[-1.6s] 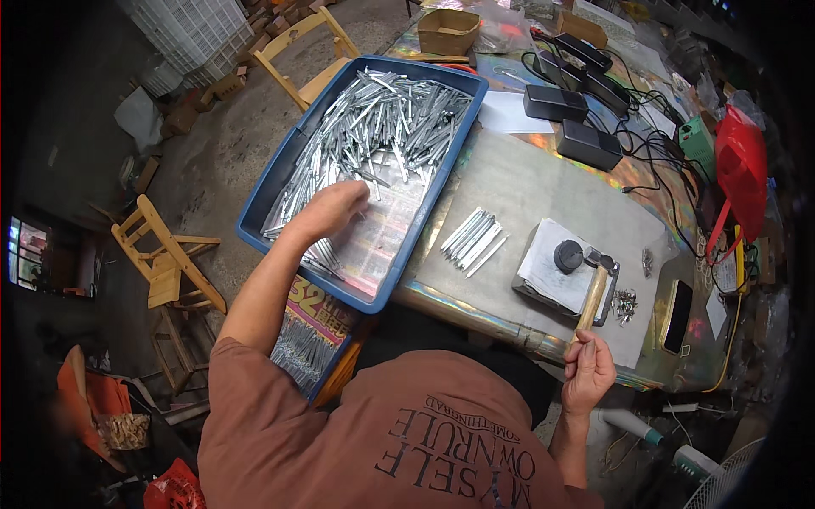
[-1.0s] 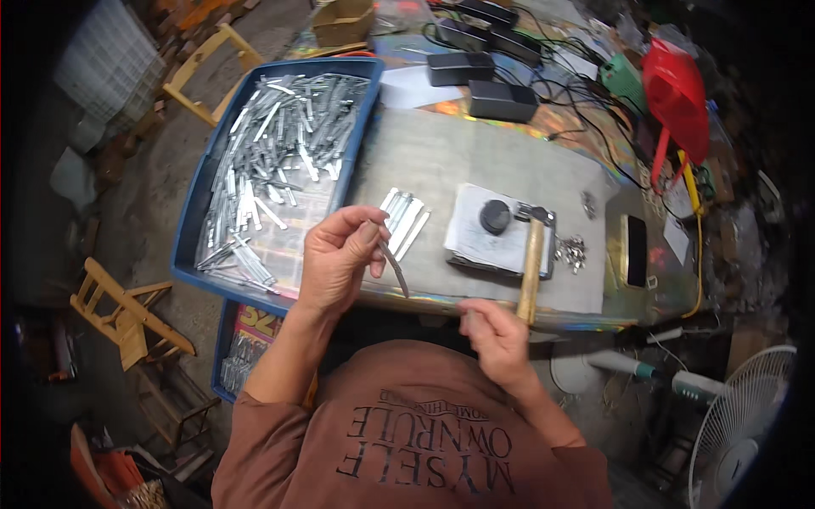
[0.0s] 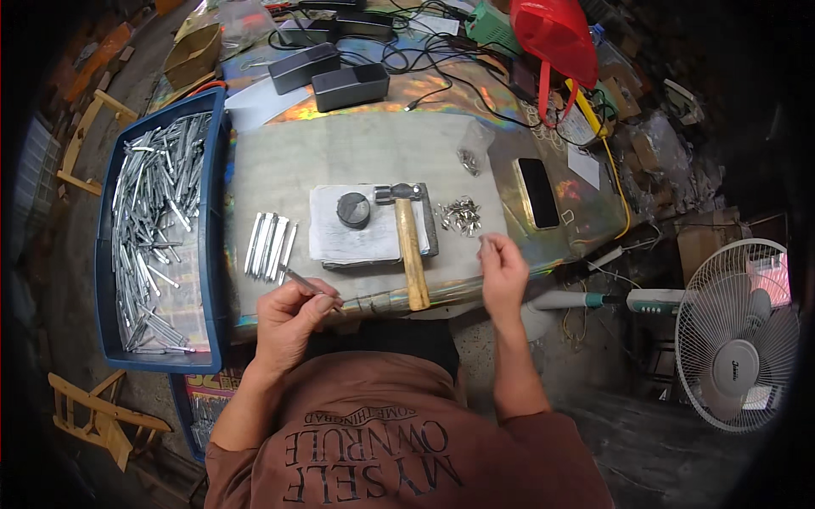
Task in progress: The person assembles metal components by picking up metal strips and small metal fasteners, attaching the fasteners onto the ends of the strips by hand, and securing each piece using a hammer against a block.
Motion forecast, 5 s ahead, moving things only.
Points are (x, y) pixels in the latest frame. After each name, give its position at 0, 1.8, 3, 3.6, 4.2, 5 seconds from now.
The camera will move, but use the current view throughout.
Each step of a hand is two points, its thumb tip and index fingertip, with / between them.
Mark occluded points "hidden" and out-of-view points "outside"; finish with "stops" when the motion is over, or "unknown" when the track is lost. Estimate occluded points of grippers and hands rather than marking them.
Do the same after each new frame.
thin silver metal strip: (312, 289) (352, 285) (321, 200) (335, 196) (375, 205) (378, 222)
small metal fastener: (483, 239) (379, 300) hidden hidden hidden hidden
right hand: (482, 245)/(478, 240) (393, 316)/(393, 286) (403, 314)/(394, 295) (402, 318)/(394, 305) (390, 215)/(391, 189) (416, 252)/(426, 234)

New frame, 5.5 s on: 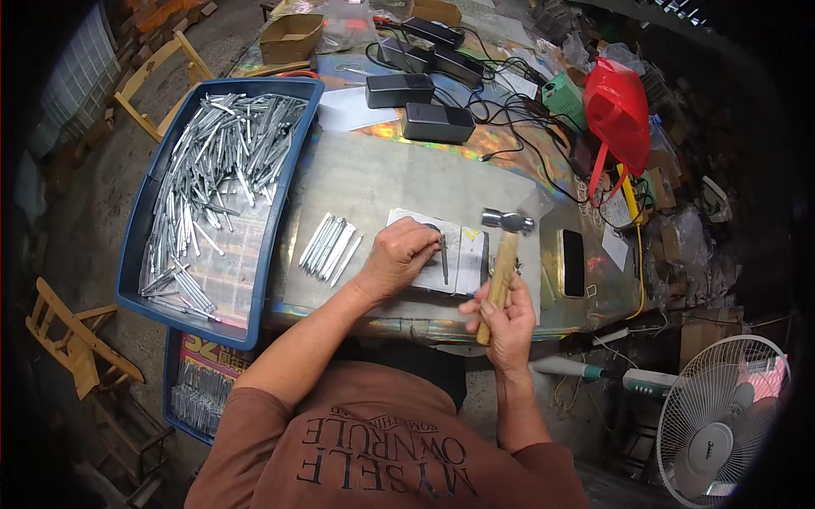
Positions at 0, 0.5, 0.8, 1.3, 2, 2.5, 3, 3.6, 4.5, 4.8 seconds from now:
wooden-handled ball-peen hammer: (502, 270) (566, 264) (559, 257) (506, 268) (464, 279) stops
thin silver metal strip: (444, 257) (444, 258) (444, 258) (442, 255) (424, 246) (436, 310) (447, 318) (431, 313) (314, 252) hidden
left hand: (435, 245)/(435, 237) (436, 245)/(436, 238) (435, 244)/(435, 238) (434, 241)/(433, 237) (424, 242)/(427, 245) (430, 306)/(428, 306) (430, 319)/(426, 312) (418, 316)/(414, 312) (326, 266)/(319, 266) (269, 244)/(264, 240)
right hand: (481, 302)/(492, 266) (525, 302)/(544, 258) (546, 314)/(568, 262) (504, 307)/(515, 264) (470, 291)/(474, 263) (442, 325)/(448, 301) (450, 316)/(453, 308) (463, 302)/(448, 296) (477, 307)/(463, 300) (483, 307)/(469, 299)

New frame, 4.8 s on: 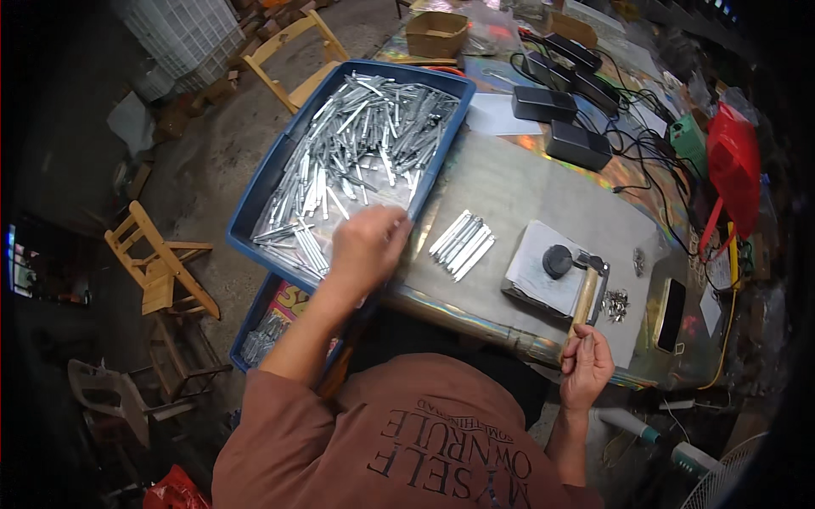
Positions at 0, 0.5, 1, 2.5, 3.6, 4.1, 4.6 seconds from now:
thin silver metal strip: hidden hidden (396, 225) (483, 293) hidden (506, 316) (542, 331)
small metal fastener: hidden hidden hidden hidden (618, 317) (613, 334) (552, 344)
left hand: (404, 224)/(400, 219) (342, 216)/(349, 211) (393, 195)/(402, 185) (492, 304)/(490, 306) unknown
right hand: (589, 335)/(578, 324) (587, 335)/(575, 324) (571, 338)/(563, 328) (607, 316)/(610, 317) (619, 323)/(619, 320) (619, 332)/(616, 333) (559, 343)/(559, 343)

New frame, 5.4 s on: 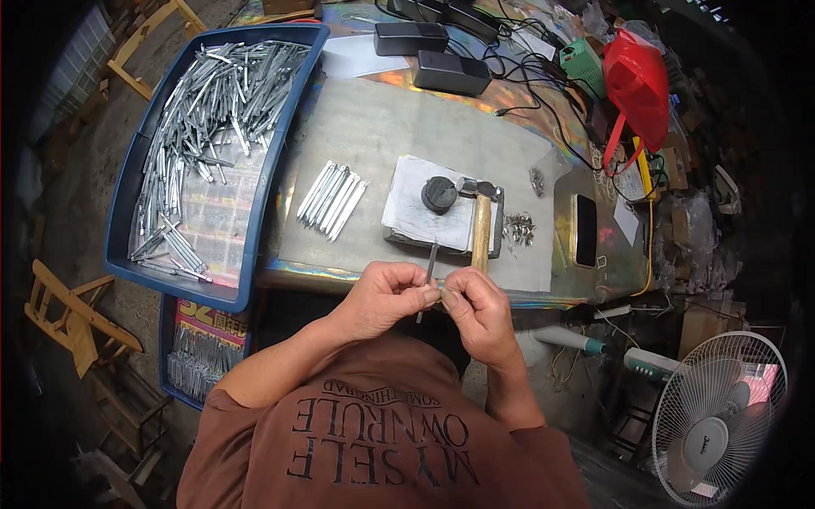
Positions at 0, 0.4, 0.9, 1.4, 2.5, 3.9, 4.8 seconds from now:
wooden-handled ball-peen hammer: (481, 233) (481, 233) (481, 233) (481, 233) (481, 233) (481, 233) (512, 229)
thin silver metal strip: (428, 280) (403, 250) (402, 253) (393, 262) (419, 167) (457, 202) (459, 216)
left hand: (435, 293)/(438, 295) (412, 255)/(419, 258) (409, 255)/(417, 255) (411, 273)/(417, 272) (433, 179)/(434, 181) (446, 193)/(449, 187) (450, 198)/(452, 192)
right hand: (447, 291)/(451, 292) (443, 287)/(439, 294) (440, 287)/(430, 289) (440, 286)/(428, 292) (439, 302)/(425, 292) (457, 224)/(458, 212) (508, 279)/(519, 241)

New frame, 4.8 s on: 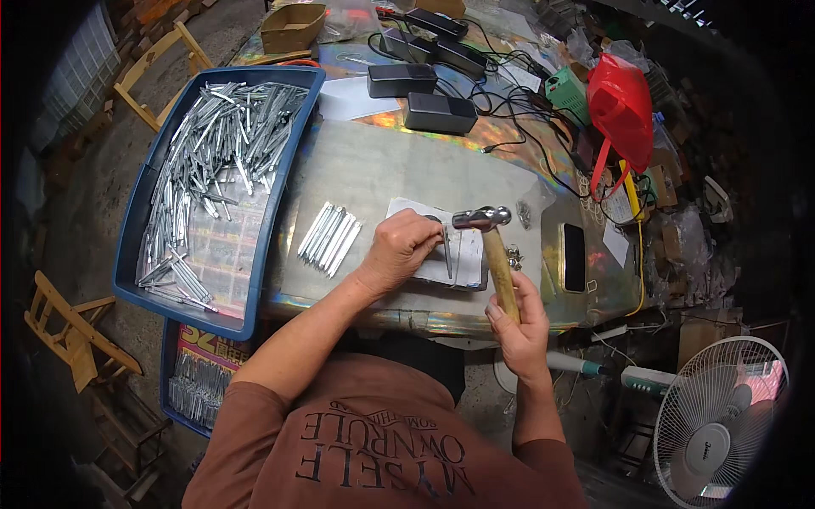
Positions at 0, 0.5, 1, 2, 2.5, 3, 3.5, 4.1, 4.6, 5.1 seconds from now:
wooden-handled ball-peen hammer: (498, 262) (484, 265) (499, 265) (468, 264) stops
thin silver metal strip: (447, 252) (451, 257) (450, 252) (438, 306) (431, 308) (322, 242) (321, 241) hidden hidden hidden
left hand: (439, 235)/(440, 230) (439, 238)/(439, 233) (442, 234)/(441, 228) (424, 297)/(427, 284) (417, 309)/(416, 301) (328, 255)/(324, 252) (337, 257)/(331, 258) (200, 255)/(187, 253) (224, 255)/(213, 228) (219, 268)/(210, 264)
right hand: (494, 308)/(504, 273) (499, 308)/(503, 266) (507, 303)/(514, 262) (440, 317)/(444, 300) (456, 300)/(443, 295) (474, 308)/(457, 296) (465, 307)/(451, 299) stops

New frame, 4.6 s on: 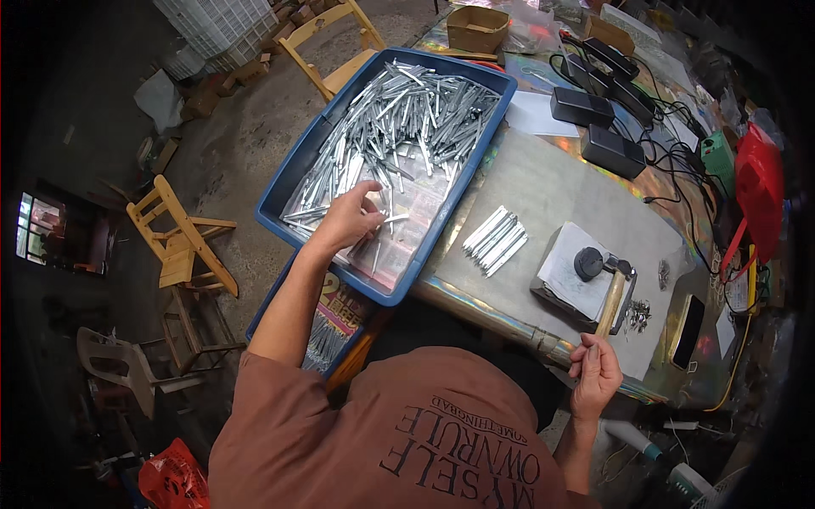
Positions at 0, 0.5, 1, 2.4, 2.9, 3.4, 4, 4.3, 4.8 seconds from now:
thin silver metal strip: hidden hidden (432, 240) (521, 313) (518, 313) (536, 323) (568, 333) (563, 332) (560, 328)
small metal fastener: hidden hidden hidden hidden (633, 331) (637, 351) (573, 347) (568, 344) (564, 342)
left hand: (383, 222)/(378, 193) (372, 232)/(364, 225) (436, 226)/(443, 209) (517, 325)/(515, 322) (518, 329)/(508, 328) (537, 341)/(526, 344) (570, 349)/(571, 353) (564, 345)/(562, 349) (561, 343)/(557, 348)
right hand: (595, 345)/(587, 334) (592, 347)/(584, 335) (577, 347)/(569, 337) (632, 341)/(633, 340) (630, 336)/(632, 336) (641, 350)/(637, 347) (580, 347)/(582, 348) (575, 346)/(580, 347) (567, 347)/(571, 350)

